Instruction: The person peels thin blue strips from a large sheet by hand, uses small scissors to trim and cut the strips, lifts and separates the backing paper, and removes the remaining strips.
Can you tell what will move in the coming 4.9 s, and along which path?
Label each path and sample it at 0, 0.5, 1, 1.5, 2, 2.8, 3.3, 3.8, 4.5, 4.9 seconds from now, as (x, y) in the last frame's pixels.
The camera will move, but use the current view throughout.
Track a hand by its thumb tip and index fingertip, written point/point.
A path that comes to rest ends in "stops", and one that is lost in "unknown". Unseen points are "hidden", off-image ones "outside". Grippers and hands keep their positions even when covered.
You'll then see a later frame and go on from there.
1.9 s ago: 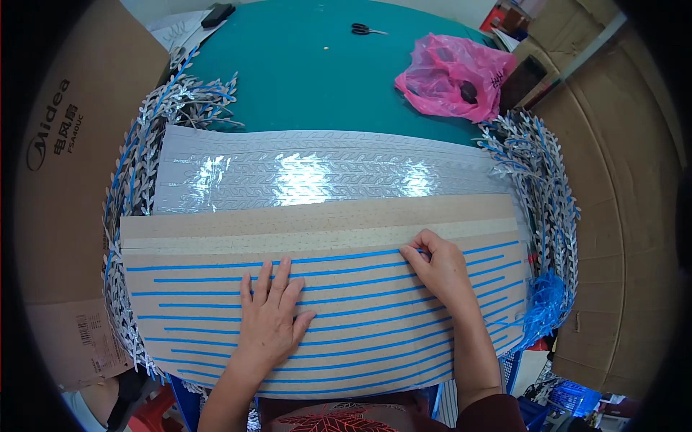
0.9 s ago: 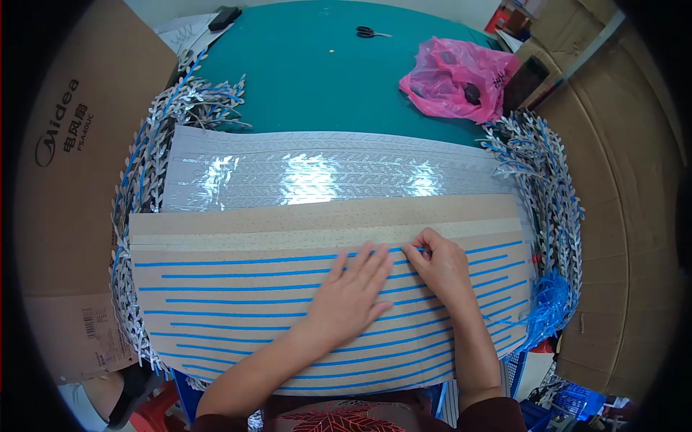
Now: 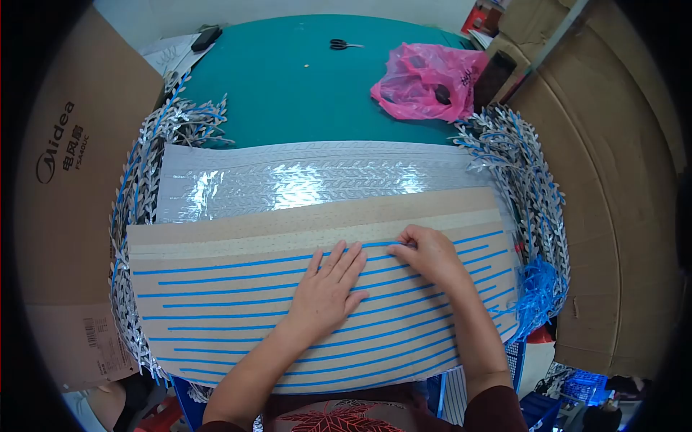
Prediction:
thin blue strip: (368, 245) (389, 239) (401, 245) (400, 243) (420, 241) (413, 249) (416, 244) (403, 243) (388, 242) (375, 245)
left hand: (364, 295)/(364, 255) (364, 295)/(363, 256) (374, 287)/(370, 246) (381, 274)/(380, 245) (397, 243)/(398, 242) (401, 245)/(405, 238) (398, 262)/(399, 245) (364, 274)/(366, 254) (335, 252)/(335, 242) (302, 236)/(311, 228)
right hand: (392, 247)/(402, 245) (471, 233)/(476, 234) (523, 277)/(529, 250) (415, 257)/(422, 252) (569, 263)/(573, 261) (417, 229)/(415, 263) (436, 241)/(437, 242) (447, 238)/(448, 242) (449, 227)/(451, 225) (449, 229)/(452, 230)

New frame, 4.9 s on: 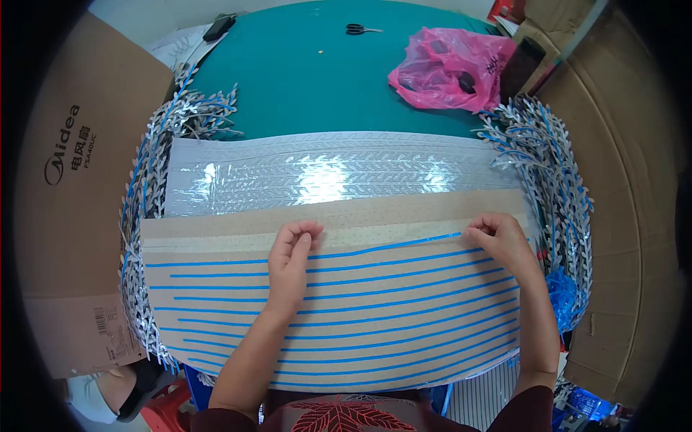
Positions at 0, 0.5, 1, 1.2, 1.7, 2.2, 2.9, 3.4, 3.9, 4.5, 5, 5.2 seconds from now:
thin blue strip: (384, 247) (396, 247) (394, 249) (394, 248) (398, 248) (402, 247) (405, 247) (407, 246) (406, 247) (387, 248) (380, 247) (390, 246)
left hand: (306, 234)/(317, 227) (349, 270)/(353, 262) (348, 268)/(348, 260) (343, 266)/(346, 255) (344, 270)/(353, 257) (346, 278)/(364, 257) (346, 278)/(363, 257) (346, 276)/(362, 257) (347, 278)/(362, 257) (445, 282)/(453, 246) (231, 295)/(222, 263) (214, 289)/(200, 261)
right hand: (467, 232)/(470, 233) (472, 239)/(478, 243) (476, 243)/(483, 250) (476, 237)/(480, 243) (464, 240)/(469, 246) (464, 239)/(469, 244) (461, 241)/(467, 243) (461, 240)/(469, 242) (459, 239)/(468, 241) (458, 239)/(471, 241) (456, 240)/(470, 240) (454, 243)/(470, 242)

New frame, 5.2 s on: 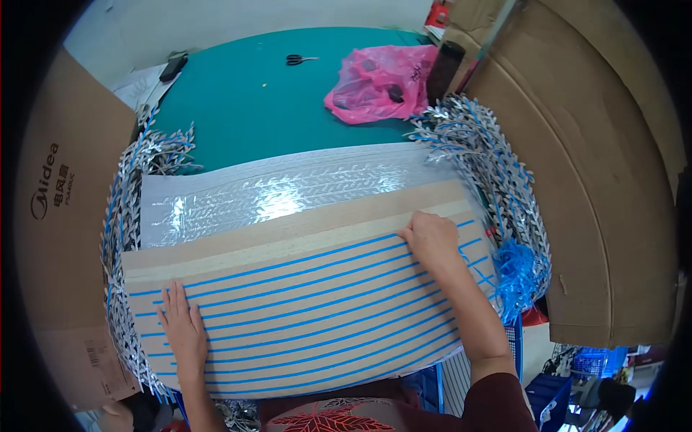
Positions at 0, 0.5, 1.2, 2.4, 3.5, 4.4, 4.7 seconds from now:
thin blue strip: (343, 247) (333, 250) (306, 251) hidden hidden (259, 249) (260, 252)
right hand: (400, 235)/(415, 231) (402, 233)/(413, 229) (403, 232)/(415, 230) (402, 234)/(415, 230) (402, 234)/(415, 231) (411, 227)/(420, 231) (411, 227)/(421, 232)

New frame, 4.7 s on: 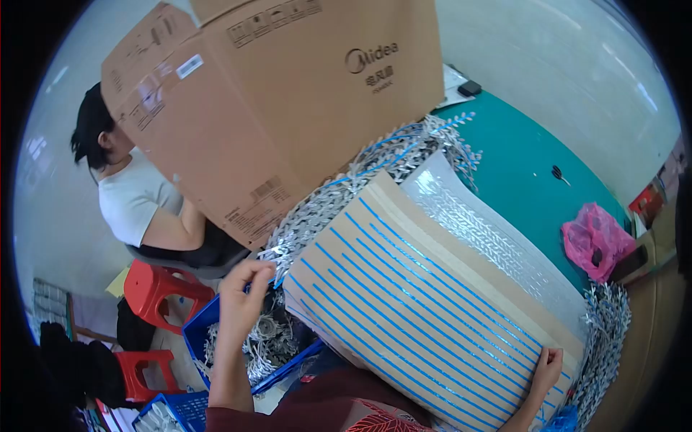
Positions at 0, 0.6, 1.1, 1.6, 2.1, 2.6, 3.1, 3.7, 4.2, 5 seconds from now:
thin blue strip: (449, 276) (472, 297) (480, 305) (482, 306) (514, 328) (534, 343) (544, 350) (543, 347) (534, 344) (545, 353)
left hand: (265, 270)/(271, 268) (378, 308)/(378, 284) (439, 305)/(445, 278) (438, 305)/(444, 278) (466, 318)/(478, 296) (520, 370)/(541, 354) (522, 370)/(540, 356) (523, 366)/(536, 357) (512, 372)/(528, 360) (532, 367)/(545, 359)
right hand: (546, 349)/(547, 356) (546, 352)/(548, 356) (545, 353)/(548, 357) (547, 354)/(548, 356) (546, 359)/(549, 356) (549, 363)/(547, 364) (557, 373)/(558, 374) (566, 364)/(557, 370) (559, 361)/(554, 366) (559, 372)/(559, 373)

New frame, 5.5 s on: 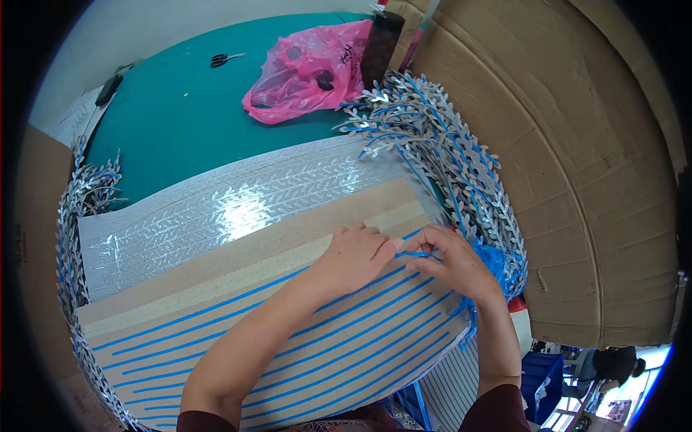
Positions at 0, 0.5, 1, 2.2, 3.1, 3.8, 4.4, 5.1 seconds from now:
thin blue strip: (373, 255) (396, 257) (383, 254) (352, 250) (400, 247) (403, 250) (364, 242) (365, 243)
left hand: (394, 249)/(384, 251) (388, 250)/(379, 257) (382, 262)/(379, 260) (333, 290)/(336, 264) (403, 246)/(398, 255) (395, 257)/(395, 247) (337, 277)/(344, 254) (337, 277)/(349, 254)
right hand: (411, 265)/(415, 250) (497, 238)/(501, 233) (393, 255)/(389, 266) (409, 233)/(416, 232) (412, 252)/(421, 239) (418, 243)/(414, 254) (408, 223)/(417, 225) (410, 227)/(418, 228)

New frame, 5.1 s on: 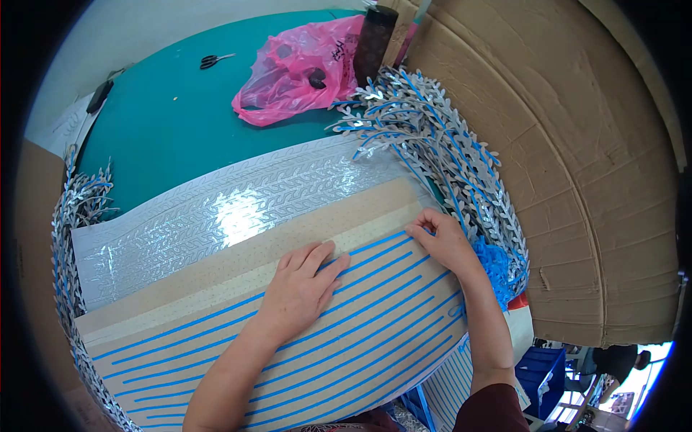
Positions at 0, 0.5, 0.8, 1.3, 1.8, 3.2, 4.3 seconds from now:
thin blue strip: (362, 247) (361, 247) (361, 246) (360, 247) (324, 263) (383, 236) (422, 226)
left hand: (334, 284)/(345, 260) (333, 284)/(344, 259) (333, 284)/(344, 259) (334, 284)/(344, 259) (284, 312)/(285, 278) (367, 296)/(379, 256) (420, 229)/(413, 226)
right hand: (408, 230)/(417, 230) (406, 227)/(415, 227) (405, 227)/(415, 226) (398, 229)/(416, 227) (401, 229)/(417, 225) (402, 229)/(412, 227) (438, 303)/(438, 287)

